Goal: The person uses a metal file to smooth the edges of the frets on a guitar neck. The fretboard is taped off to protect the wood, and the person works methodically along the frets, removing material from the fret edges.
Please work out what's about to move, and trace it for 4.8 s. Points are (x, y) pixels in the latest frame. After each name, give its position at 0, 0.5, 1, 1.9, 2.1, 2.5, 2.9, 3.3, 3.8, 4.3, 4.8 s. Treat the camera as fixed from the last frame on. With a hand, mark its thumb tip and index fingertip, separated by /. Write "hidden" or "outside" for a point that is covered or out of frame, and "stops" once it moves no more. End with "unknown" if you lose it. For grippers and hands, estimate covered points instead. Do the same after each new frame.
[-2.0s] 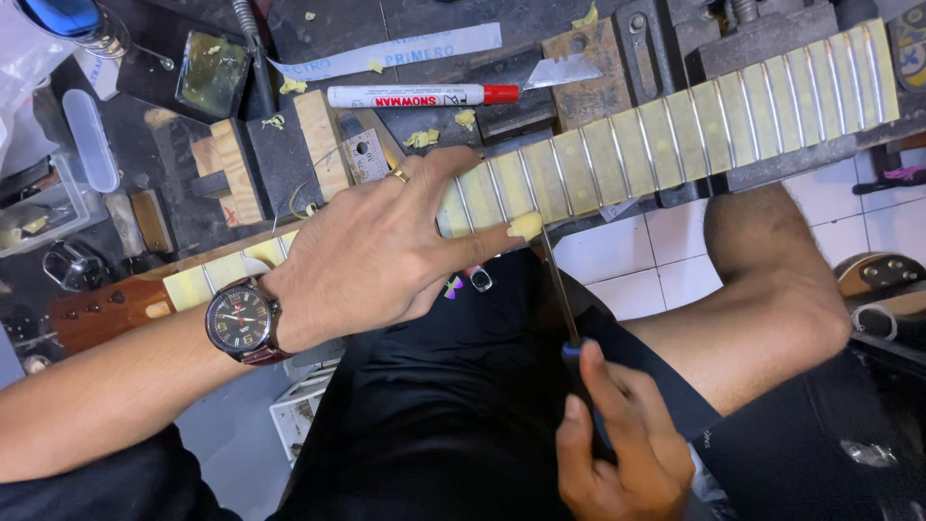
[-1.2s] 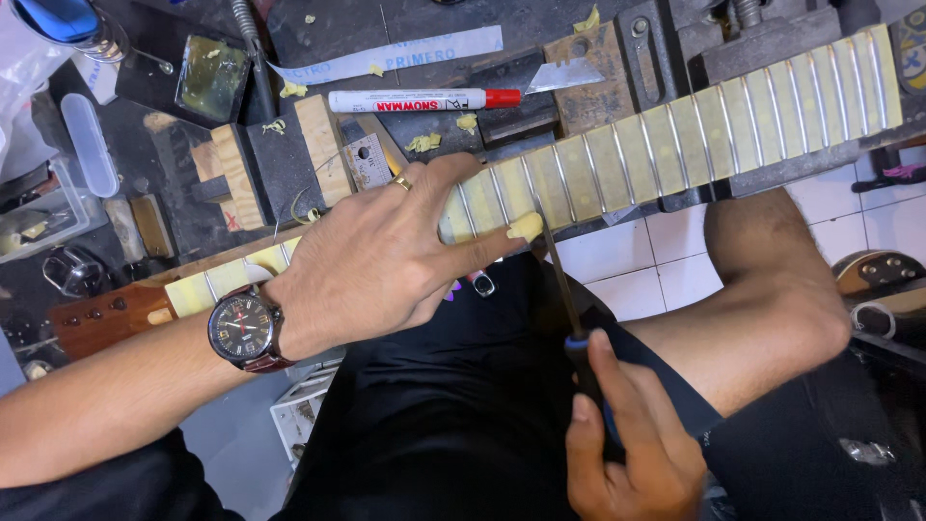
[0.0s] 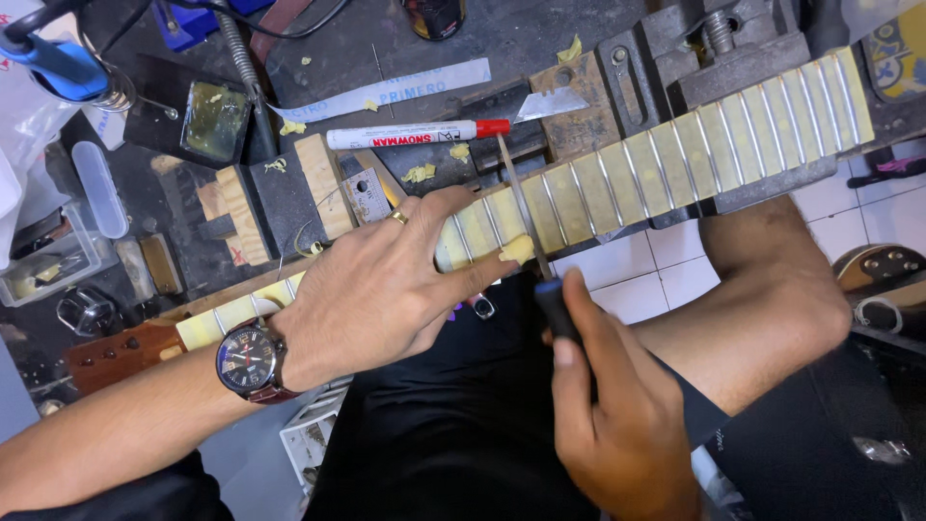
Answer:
metal file with blue and black handle: (544, 269) (556, 301) (562, 324) (566, 334) (563, 334) (570, 325) (575, 362) (575, 363) (578, 356) (575, 359) (574, 348)
right hand: (573, 353)/(575, 284) (579, 376)/(587, 312) (586, 394)/(583, 334) (584, 399)/(583, 344) (585, 395)/(578, 340) (592, 390)/(593, 334) (599, 425)/(591, 371) (598, 421)/(593, 358) (602, 414)/(596, 354) (596, 410)/(592, 354) (594, 421)/(591, 357)

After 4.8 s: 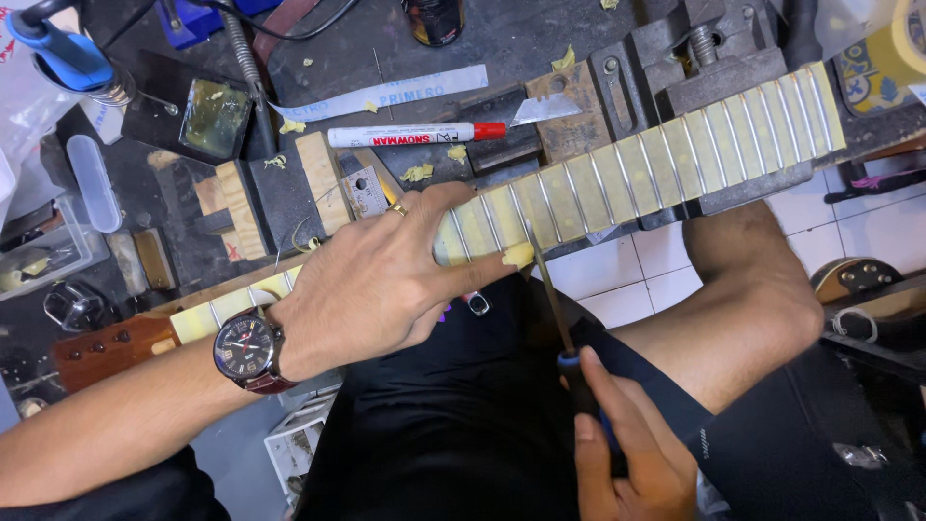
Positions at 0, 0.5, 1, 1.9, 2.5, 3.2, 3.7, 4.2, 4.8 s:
metal file with blue and black handle: (567, 342) (565, 336) (543, 283) (562, 330) (565, 350) (556, 340) (537, 275) (550, 321) (537, 272)
left hand: (435, 268)/(506, 255) (447, 262)/(510, 254) (443, 262)/(506, 253) (449, 263)/(505, 249) (438, 256)/(507, 249) (466, 271)/(496, 258) (448, 261)/(502, 245) stops
right hand: (587, 412)/(583, 351) (585, 406)/(588, 345) (564, 356)/(566, 295) (576, 402)/(589, 340) (576, 409)/(579, 355) (568, 402)/(571, 362) (548, 342)/(543, 304) (562, 381)/(570, 337) (547, 343)/(557, 289)

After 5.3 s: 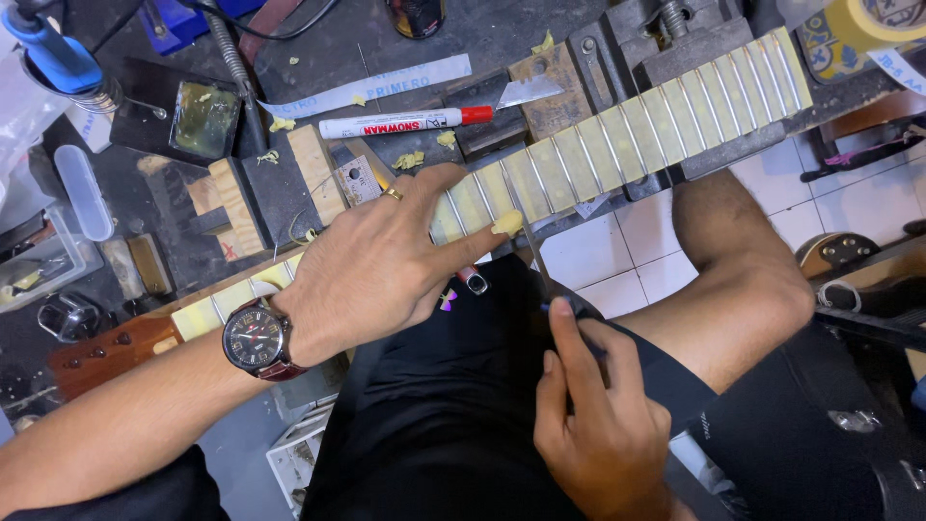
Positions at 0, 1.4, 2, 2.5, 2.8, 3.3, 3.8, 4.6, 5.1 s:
metal file with blue and black handle: (548, 287) (552, 293) (551, 301) (534, 251) (527, 230) (560, 318) (541, 264) (550, 306) (551, 295)
left hand: (437, 243)/(493, 225) (429, 246)/(493, 212) (444, 245)/(495, 219) (436, 249)/(490, 215) (440, 245)/(490, 218) (444, 239)/(495, 225) (439, 242)/(496, 226) (462, 242)/(490, 229) (449, 236)/(502, 225)
right hand: (559, 352)/(559, 310) (559, 349)/(563, 296) (565, 363)/(570, 323) (549, 315)/(553, 264) (544, 300)/(546, 246) (580, 359)/(556, 335) (552, 328)/(558, 286) (561, 357)/(560, 328) (564, 346)/(573, 306)

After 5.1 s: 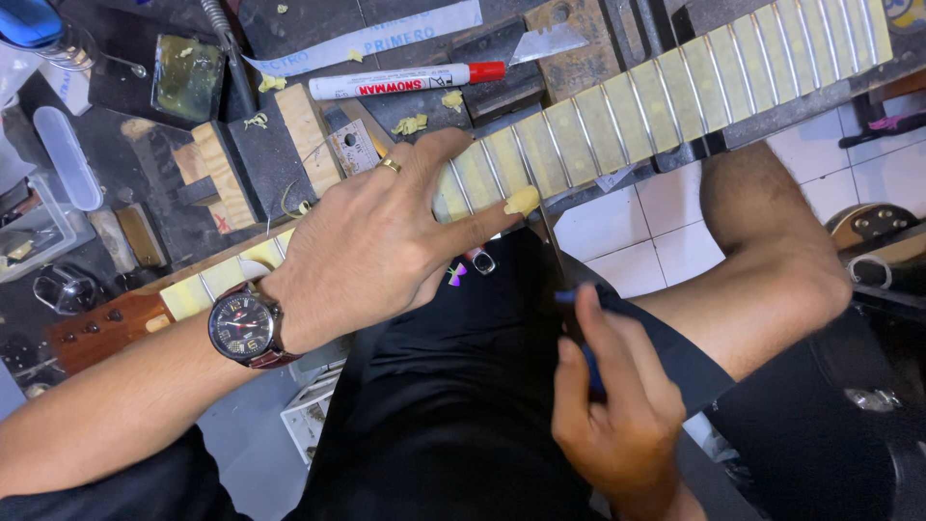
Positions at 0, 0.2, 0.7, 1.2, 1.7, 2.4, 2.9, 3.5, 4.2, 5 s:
metal file with blue and black handle: (563, 279) (565, 274) (560, 276) (568, 285) (574, 302) (569, 301) (566, 280) (563, 295) stops
left hand: (452, 213)/(511, 201) (451, 211)/(513, 198) (459, 217)/(504, 206) (457, 227)/(507, 201) (449, 222)/(508, 197) (439, 216)/(508, 196) (450, 212)/(509, 194) (466, 220)/(497, 208) (473, 217)/(505, 199) (457, 212)/(509, 197)
right hand: (575, 336)/(586, 293) (581, 337)/(591, 289) (576, 338)/(583, 289) (577, 352)/(582, 303) (578, 363)/(588, 317) (576, 363)/(584, 321) (571, 338)/(585, 289) (571, 353)/(582, 313) (575, 341)/(588, 301) (576, 355)/(584, 310)

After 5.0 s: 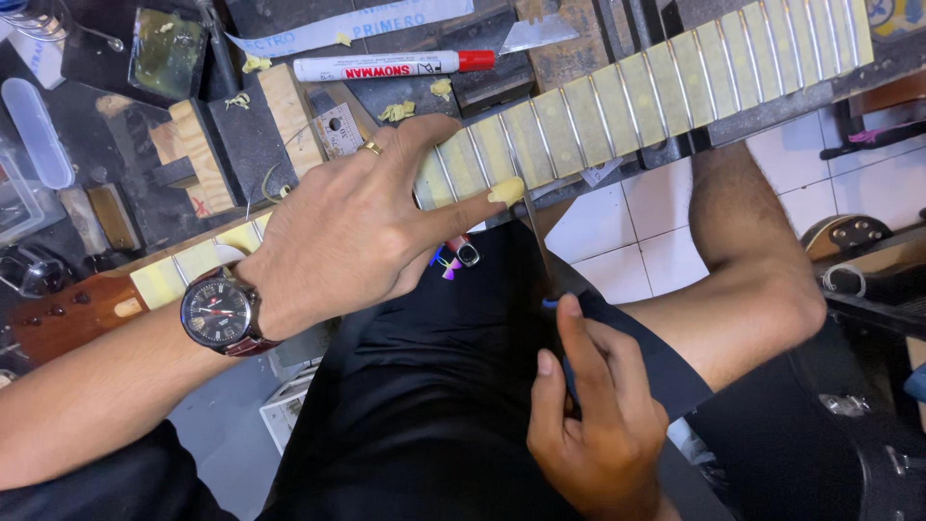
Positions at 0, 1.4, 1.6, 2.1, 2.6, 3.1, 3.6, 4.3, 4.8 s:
metal file with blue and black handle: (551, 287) (549, 270) (549, 269) (544, 255) (530, 219) (536, 216) (529, 193) (525, 192) (522, 185)
left hand: (442, 203)/(495, 190) (424, 207)/(494, 189) (419, 215)/(493, 189) (422, 224)/(494, 188) (424, 227)/(492, 180) (423, 218)/(491, 182) (420, 218)/(494, 179) (426, 218)/(493, 180) (432, 215)/(491, 184)
right hand: (558, 351)/(566, 306) (547, 332)/(557, 283) (550, 329)/(561, 283) (547, 319)/(558, 270) (543, 303)/(534, 239) (537, 286)/(546, 233) (535, 281)/(543, 221) (547, 284)/(524, 215) (535, 274)/(527, 208)

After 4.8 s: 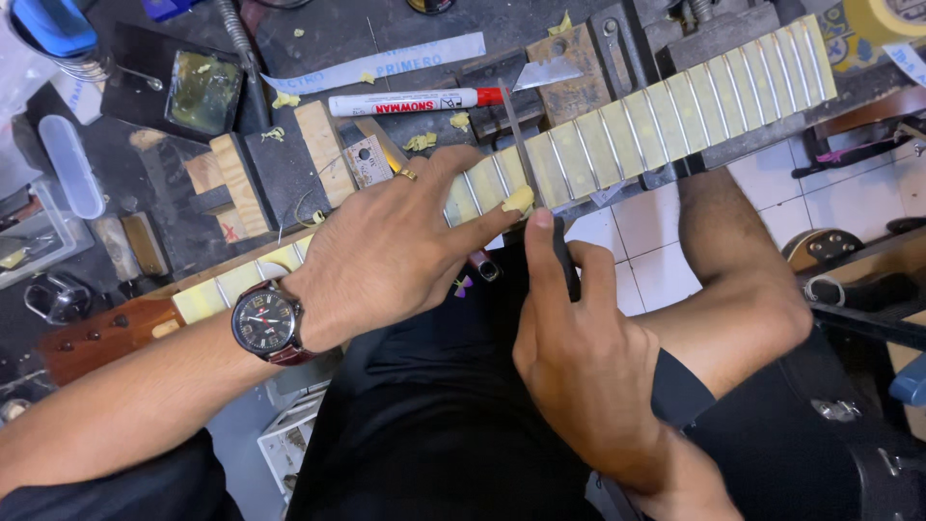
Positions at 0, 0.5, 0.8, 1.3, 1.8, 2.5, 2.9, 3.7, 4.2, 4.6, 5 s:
metal file with blue and black handle: (538, 204) (559, 282) (566, 286) (545, 224) (549, 248) (573, 311) (576, 315) (559, 260) (558, 259) (545, 214) (635, 291)
left hand: (455, 233)/(509, 204) (462, 229)/(510, 216) (450, 232)/(512, 213) (446, 234)/(511, 211) (455, 231)/(509, 212) (456, 223)/(513, 212) (452, 227)/(511, 214) (453, 227)/(516, 214) (450, 229)/(512, 210) (461, 231)/(510, 209) (474, 228)/(511, 194)
right hand: (552, 284)/(545, 225) (563, 341)/(569, 303) (570, 342)/(575, 304) (565, 301)/(553, 250) (557, 309)/(552, 264) (571, 356)/(578, 322) (571, 359)/(579, 325) (560, 326)/(570, 285) (560, 322)/(566, 280) (547, 286)/(558, 238) (636, 354)/(662, 312)

